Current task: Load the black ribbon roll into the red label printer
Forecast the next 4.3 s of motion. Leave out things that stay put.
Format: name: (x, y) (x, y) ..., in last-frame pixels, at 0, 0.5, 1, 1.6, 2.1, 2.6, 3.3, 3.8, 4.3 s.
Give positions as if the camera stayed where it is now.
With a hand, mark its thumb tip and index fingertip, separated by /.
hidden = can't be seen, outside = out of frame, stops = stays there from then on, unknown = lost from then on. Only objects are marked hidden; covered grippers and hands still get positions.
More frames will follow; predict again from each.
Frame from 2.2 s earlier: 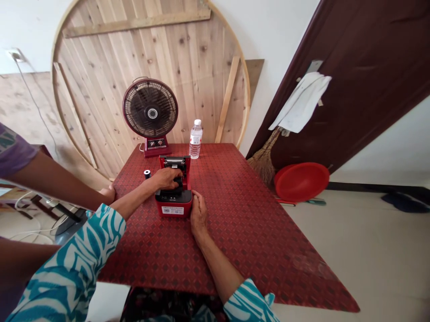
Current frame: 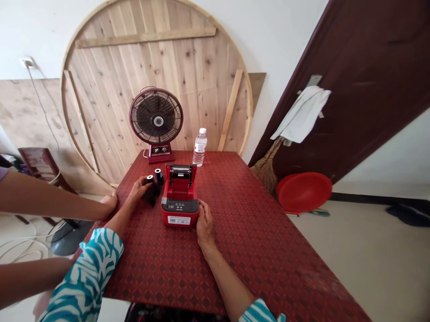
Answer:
black ribbon roll: (150, 182) (154, 185) (177, 185) (181, 192) (182, 197) hidden hidden hidden hidden
left hand: (154, 183)/(151, 179) (146, 180)/(155, 175) (175, 182)/(174, 177) (178, 195)/(184, 195) (181, 195)/(185, 195) (178, 207)/(179, 206) (164, 201)/(171, 197) (164, 199)/(160, 199) (165, 199)/(158, 200)
right hand: (201, 206)/(196, 200) (200, 206)/(196, 200) (200, 205)/(196, 200) (201, 206)/(196, 200) (205, 195)/(202, 189) (202, 181)/(196, 175) (200, 201)/(192, 193) (205, 198)/(201, 191) (202, 198)/(198, 191)

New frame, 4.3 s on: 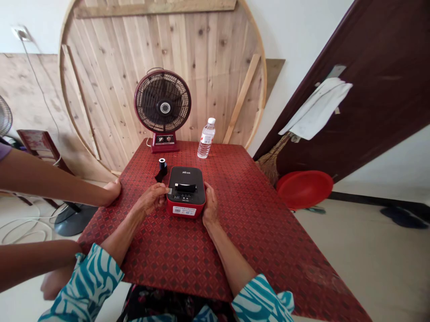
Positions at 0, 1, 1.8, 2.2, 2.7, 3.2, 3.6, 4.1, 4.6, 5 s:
black ribbon roll: (163, 165) (163, 165) (163, 165) (163, 165) (163, 165) (163, 165) (163, 163) (149, 157) (191, 181) (187, 182)
black ribbon roll: hidden (186, 189) (186, 184) (191, 172) (153, 185) (159, 194) stops
left hand: (170, 190)/(163, 190) (177, 178)/(177, 177) (186, 185)/(191, 181) (188, 174)/(193, 166) (155, 188)/(153, 181) (144, 170)/(144, 166) (166, 168)/(163, 161) (153, 155)/(158, 160) (189, 182)/(194, 181) (186, 187)/(189, 184)

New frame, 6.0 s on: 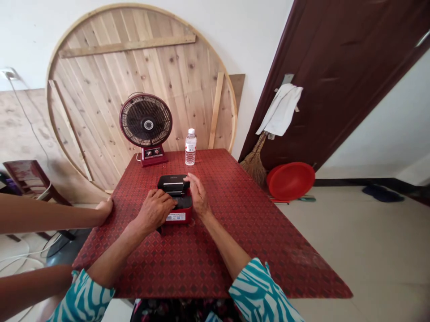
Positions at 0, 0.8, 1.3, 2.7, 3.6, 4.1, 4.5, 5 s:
left hand: (174, 205)/(175, 206) (150, 195)/(150, 186) (142, 196)/(145, 191) (158, 197)/(158, 184) (161, 201)/(159, 191) (161, 201)/(160, 196) (160, 201)/(158, 199) (160, 201)/(159, 195)
right hand: (192, 182)/(186, 176) (193, 197)/(184, 190) (202, 193)/(198, 188) (195, 195)/(191, 190) stops

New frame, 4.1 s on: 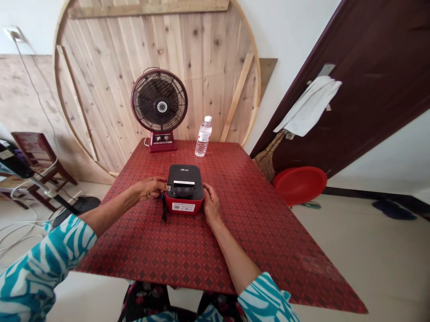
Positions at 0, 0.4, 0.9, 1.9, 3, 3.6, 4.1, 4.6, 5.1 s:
black ribbon roll: hidden hidden (183, 189) (186, 180) (157, 171) stops
black ribbon roll: (162, 195) (162, 195) (162, 195) (162, 195) (162, 195) (154, 190) (176, 171) (188, 178) (184, 182)
left hand: (170, 189)/(169, 184) (170, 189)/(167, 186) (169, 189)/(168, 183) (183, 184)/(191, 181) (158, 175)/(154, 166) (158, 195)/(157, 190) (174, 177)/(175, 167) (182, 180)/(188, 175) (182, 184)/(187, 183)

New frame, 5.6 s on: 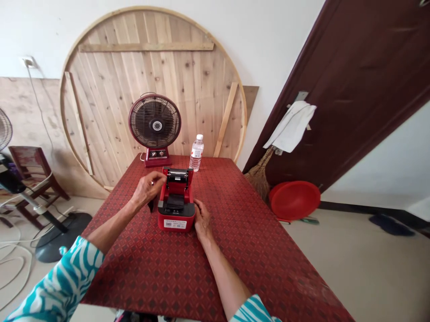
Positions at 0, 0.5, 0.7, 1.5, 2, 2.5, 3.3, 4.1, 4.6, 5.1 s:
left hand: (166, 178)/(167, 177) (171, 189)/(175, 186) (172, 206)/(178, 204) (169, 229)/(178, 215) (167, 230)/(174, 204) (149, 198)/(150, 196) (162, 202)/(156, 203) (161, 203)/(155, 202) (175, 192)/(180, 192) unknown
right hand: (195, 204)/(190, 199) (195, 204)/(190, 199) (195, 203)/(190, 199) (194, 178)/(190, 171) (195, 207)/(187, 197) (196, 209)/(189, 197) (198, 203)/(193, 198) stops

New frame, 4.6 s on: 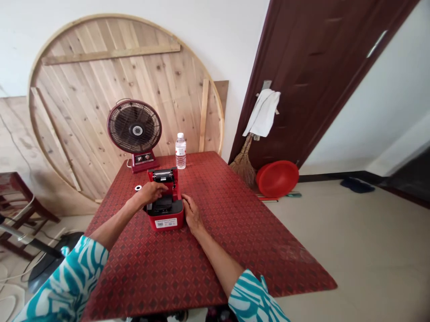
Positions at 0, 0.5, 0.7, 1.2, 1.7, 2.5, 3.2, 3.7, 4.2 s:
black ribbon roll: (138, 189) (138, 189) (138, 189) (138, 189) (138, 189) (133, 194) (157, 192) (167, 198) (165, 198)
black ribbon roll: (163, 199) (166, 197) (167, 196) (124, 189) (128, 200) stops
right hand: (184, 200)/(180, 195) (184, 200)/(179, 195) (184, 200)/(179, 195) (184, 201)/(180, 196) (183, 201)/(180, 197) (183, 202)/(180, 197) (183, 201)/(179, 196) (183, 201)/(179, 196) (184, 177)/(182, 171)

